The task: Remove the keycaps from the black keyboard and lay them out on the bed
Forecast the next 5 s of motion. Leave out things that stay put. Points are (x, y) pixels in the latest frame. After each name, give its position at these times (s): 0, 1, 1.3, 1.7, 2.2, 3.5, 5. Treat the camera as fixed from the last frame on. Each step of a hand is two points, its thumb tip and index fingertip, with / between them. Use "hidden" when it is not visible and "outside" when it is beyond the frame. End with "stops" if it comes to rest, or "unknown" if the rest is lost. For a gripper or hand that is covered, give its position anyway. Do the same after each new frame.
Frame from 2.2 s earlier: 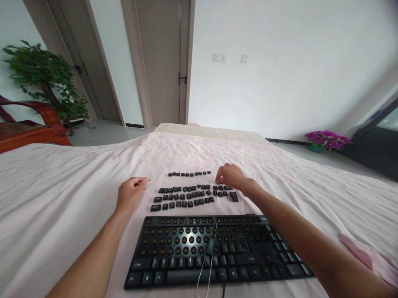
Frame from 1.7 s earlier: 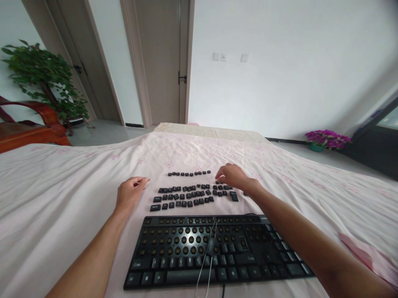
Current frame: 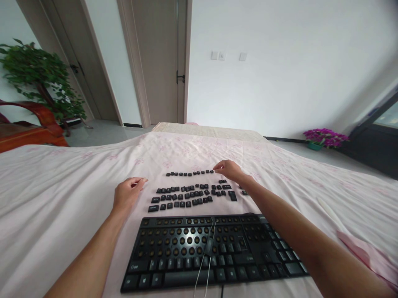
small black keycap: (221, 181) (216, 170) stops
small black keycap: (225, 181) (225, 181) (225, 181) (225, 181) (224, 181) (221, 170) (215, 171)
right hand: (217, 171)/(215, 170) (218, 170)/(217, 169) (218, 171)/(217, 170) (220, 171)/(218, 169) (226, 182)/(223, 181) (223, 172)/(221, 168) (158, 189)/(157, 188)

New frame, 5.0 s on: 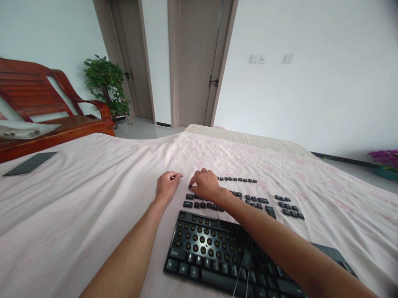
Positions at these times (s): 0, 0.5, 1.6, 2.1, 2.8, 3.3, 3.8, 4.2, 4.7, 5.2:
small black keycap: (190, 186) (199, 177) stops
small black keycap: hidden (196, 189) (198, 187) (197, 187) (194, 189) (193, 187) (194, 185) (194, 187) (193, 186) (205, 177)
right hand: (193, 188)/(191, 186) (201, 180)/(201, 177) (199, 184)/(200, 184) (197, 186)/(197, 185) (195, 187)/(194, 183) (197, 187)/(194, 186) (197, 187)/(193, 185) (199, 184)/(195, 182) (197, 186)/(193, 187) (208, 178)/(206, 176)

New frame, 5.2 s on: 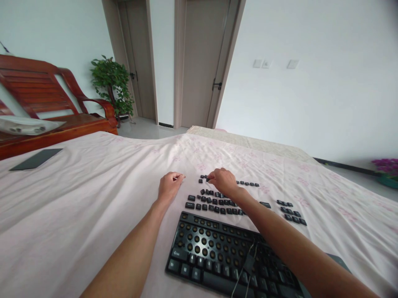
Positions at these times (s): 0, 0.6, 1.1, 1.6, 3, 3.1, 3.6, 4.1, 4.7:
small black keycap: (203, 192) (203, 192) (203, 192) (203, 192) (205, 185) (209, 179) (209, 183) stops
small black keycap: hidden hidden hidden hidden (206, 192) (206, 192) (206, 192) (206, 192) (214, 180)
right hand: (210, 180)/(209, 178) (211, 181)/(208, 178) (207, 183)/(206, 180) (210, 183)/(205, 180) (207, 184)/(205, 182) (210, 181)/(209, 178) (211, 183)/(210, 180) (208, 189)/(208, 187) (216, 183)/(216, 182)

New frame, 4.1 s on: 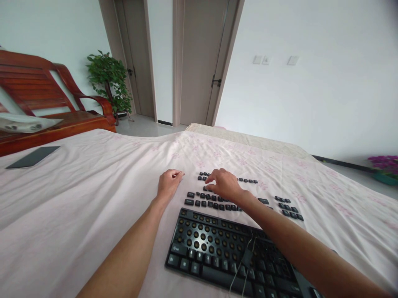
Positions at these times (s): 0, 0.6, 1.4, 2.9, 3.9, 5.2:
small black keycap: (205, 189) (214, 177) (214, 180) stops
small black keycap: (211, 189) (211, 189) (211, 189) (217, 181) stops
small black keycap: hidden (216, 191) (216, 191) (216, 191) (224, 181) (222, 182)
small black keycap: hidden hidden hidden (221, 191) (221, 191) (226, 181)
right hand: (207, 186)/(207, 184) (215, 180)/(215, 179) (216, 179)/(215, 180) (220, 178)/(219, 180) (227, 180)/(226, 180) (228, 182)/(227, 182)

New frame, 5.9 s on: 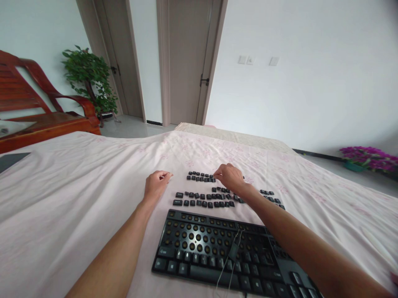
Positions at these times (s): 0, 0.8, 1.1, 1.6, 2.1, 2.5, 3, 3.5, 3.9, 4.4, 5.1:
small black keycap: (214, 190) (217, 178) stops
small black keycap: (218, 189) (218, 189) (218, 189) (218, 189) (219, 189) (224, 178) stops
small black keycap: hidden (223, 190) (223, 190) (223, 190) (223, 190) (223, 190) (223, 190) (223, 190) (227, 180) stops
right hand: (216, 176)/(215, 177) (218, 179)/(217, 179) (220, 177)/(219, 179) (221, 179)/(220, 180) (220, 188)/(220, 188) (227, 177)/(226, 178) (225, 177)/(224, 178) (224, 188)/(224, 189) (228, 179)/(227, 180) (230, 179)/(228, 180) (230, 189)/(229, 189)

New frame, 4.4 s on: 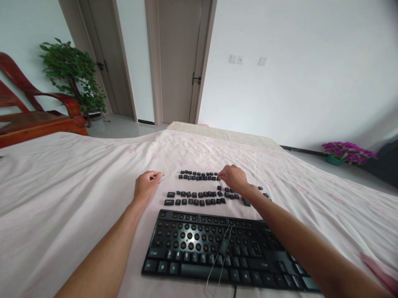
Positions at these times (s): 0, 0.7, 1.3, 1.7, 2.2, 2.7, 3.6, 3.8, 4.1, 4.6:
small black keycap: (219, 188) (220, 188) (224, 178) stops
small black keycap: (227, 190) (227, 190) (227, 190) (227, 190) (227, 190) (229, 178) stops
small black keycap: hidden hidden (232, 191) (232, 191) (232, 191) (232, 191) (232, 191) (233, 191) (234, 178) (232, 179)
right hand: (221, 176)/(219, 177) (221, 186)/(221, 186) (226, 175)/(225, 177) (225, 175)/(224, 176) (229, 188)/(228, 188) (232, 176)/(230, 178) (234, 187)/(232, 185) (235, 190)/(234, 189) (236, 178)/(235, 178) (235, 177)/(233, 178)

